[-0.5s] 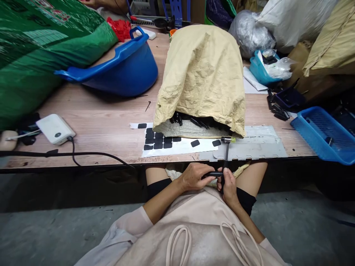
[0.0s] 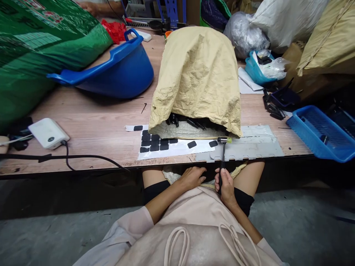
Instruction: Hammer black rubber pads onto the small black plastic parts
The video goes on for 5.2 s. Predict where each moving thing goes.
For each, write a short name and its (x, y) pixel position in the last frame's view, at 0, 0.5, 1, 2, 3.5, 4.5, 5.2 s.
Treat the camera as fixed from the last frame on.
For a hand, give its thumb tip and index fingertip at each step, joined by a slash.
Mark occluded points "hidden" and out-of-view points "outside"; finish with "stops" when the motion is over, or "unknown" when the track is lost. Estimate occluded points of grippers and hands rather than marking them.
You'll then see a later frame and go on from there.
left hand: (204, 179)/(208, 172) (191, 127)/(195, 124) (204, 144)/(205, 142) (204, 145)/(204, 142) (204, 144)/(204, 141) (206, 176)/(207, 175) (198, 128)/(196, 128)

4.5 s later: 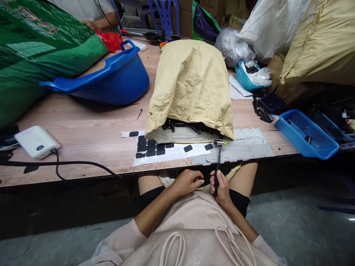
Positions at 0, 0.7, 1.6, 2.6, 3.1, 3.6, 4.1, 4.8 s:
small hammer with black handle: (218, 164) (218, 164) (214, 161) (208, 163) (221, 163) stops
slim black plastic part: hidden (190, 129) (197, 147) (195, 147) (199, 150) hidden hidden hidden
left hand: (203, 179)/(204, 178) (194, 132)/(191, 132) (198, 149)/(198, 147) (199, 149)/(199, 147) (201, 153)/(200, 151) (200, 179)/(201, 174) (186, 130)/(187, 127) (200, 145)/(201, 143)
right hand: (218, 170)/(212, 175) (218, 170)/(212, 174) (214, 175)/(212, 172) (211, 175)/(208, 174) (221, 167)/(216, 170) stops

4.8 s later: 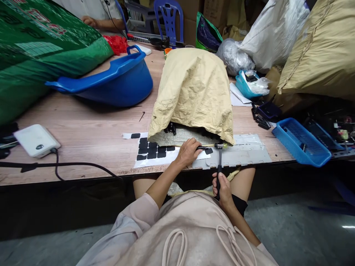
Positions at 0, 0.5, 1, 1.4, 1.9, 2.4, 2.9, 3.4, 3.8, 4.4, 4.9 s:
small hammer with black handle: (219, 167) (219, 165) (212, 167) (209, 166) (219, 167) (219, 167) (219, 167) (219, 167) (219, 166) (218, 164) (217, 164)
slim black plastic part: (202, 148) (202, 150) (200, 150) (200, 149) (202, 149) (198, 178) hidden hidden hidden hidden hidden
slim black plastic part: hidden hidden hidden hidden hidden hidden hidden hidden (192, 144) (202, 150) (201, 150)
left hand: (200, 149)/(201, 147) (202, 153)/(202, 149) (202, 152)/(203, 148) (201, 152)/(201, 141) (202, 152)/(202, 148) (197, 181)/(198, 179) (203, 186)/(206, 181) (174, 124)/(171, 124) (191, 146)/(191, 145) (200, 153)/(201, 151) (199, 153)/(200, 149)
right hand: (219, 172)/(214, 176) (216, 176)/(213, 176) (214, 179)/(210, 177) (210, 178)/(207, 177) (219, 171)/(214, 175) stops

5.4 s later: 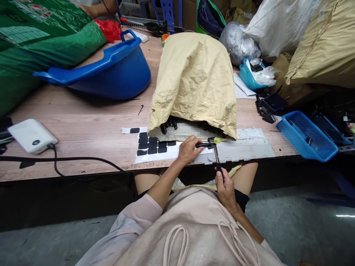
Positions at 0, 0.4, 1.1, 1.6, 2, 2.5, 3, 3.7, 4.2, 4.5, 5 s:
small hammer with black handle: (217, 160) (213, 160) (223, 163) (224, 163) (223, 163) (222, 163) (223, 163) (222, 159) (214, 161) (210, 162) (225, 161)
slim black plastic part: (202, 145) (202, 145) (203, 145) (206, 164) hidden hidden hidden hidden hidden hidden hidden
slim black plastic part: hidden hidden hidden hidden hidden hidden (190, 139) (203, 144) (201, 144) (200, 144) (205, 144)
left hand: (202, 147)/(202, 144) (201, 147)/(202, 144) (202, 148)/(202, 144) (204, 167)/(204, 164) (198, 178)/(199, 175) (167, 127)/(165, 122) (187, 143)/(187, 134) (202, 146)/(202, 143) stops
right hand: (217, 173)/(214, 168) (214, 174)/(211, 169) (223, 167)/(218, 169) (224, 167)/(217, 170) (223, 167)/(217, 170) (223, 167)/(216, 170) (222, 167)/(216, 170) (220, 169)/(216, 167) (215, 172)/(212, 167) (212, 173)/(209, 170) (225, 166)/(219, 168)

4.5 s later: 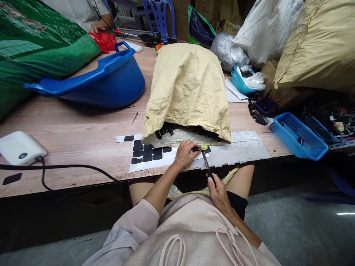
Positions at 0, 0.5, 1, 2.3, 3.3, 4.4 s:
small hammer with black handle: (207, 166) (222, 164) (221, 165) (222, 165) (212, 163) (222, 165)
left hand: (199, 150)/(199, 148) (201, 152)/(200, 149) (196, 181)/(195, 176) (192, 154)/(191, 154) (198, 150)/(199, 147) (200, 151)/(199, 150)
right hand: (209, 177)/(206, 174) (222, 169)/(216, 171) (222, 169)/(216, 172) (221, 170)/(216, 173) (215, 175)/(211, 171) (221, 169)/(216, 172)

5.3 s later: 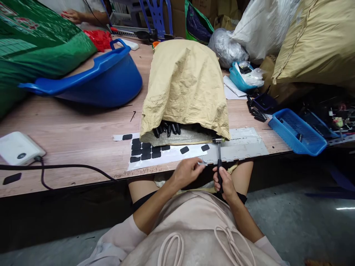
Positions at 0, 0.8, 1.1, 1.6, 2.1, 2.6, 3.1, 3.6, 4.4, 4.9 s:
small hammer with black handle: (219, 163) (219, 163) (219, 162) (219, 162) (219, 162) (219, 163) (218, 161) (210, 162) (220, 165) (219, 164)
slim black plastic part: hidden hidden (175, 129) (177, 135) (194, 147) (195, 147) (197, 146) (195, 146) (197, 146) (198, 145)
left hand: (201, 165)/(202, 162) (176, 132)/(172, 129) (178, 131)/(175, 132) (178, 140)/(175, 140) (191, 151)/(191, 147) (194, 152)/(193, 146) (196, 148)/(196, 145) (197, 148)/(197, 144) (196, 147)/(196, 145) (191, 139)/(191, 150)
right hand: (220, 167)/(214, 171) (219, 167)/(214, 171) (219, 167)/(214, 171) (219, 167)/(214, 171) (219, 167)/(214, 171) (219, 167)/(214, 171) (217, 169)/(213, 171) (212, 174)/(210, 171) (219, 168)/(214, 172) (219, 168)/(214, 172)

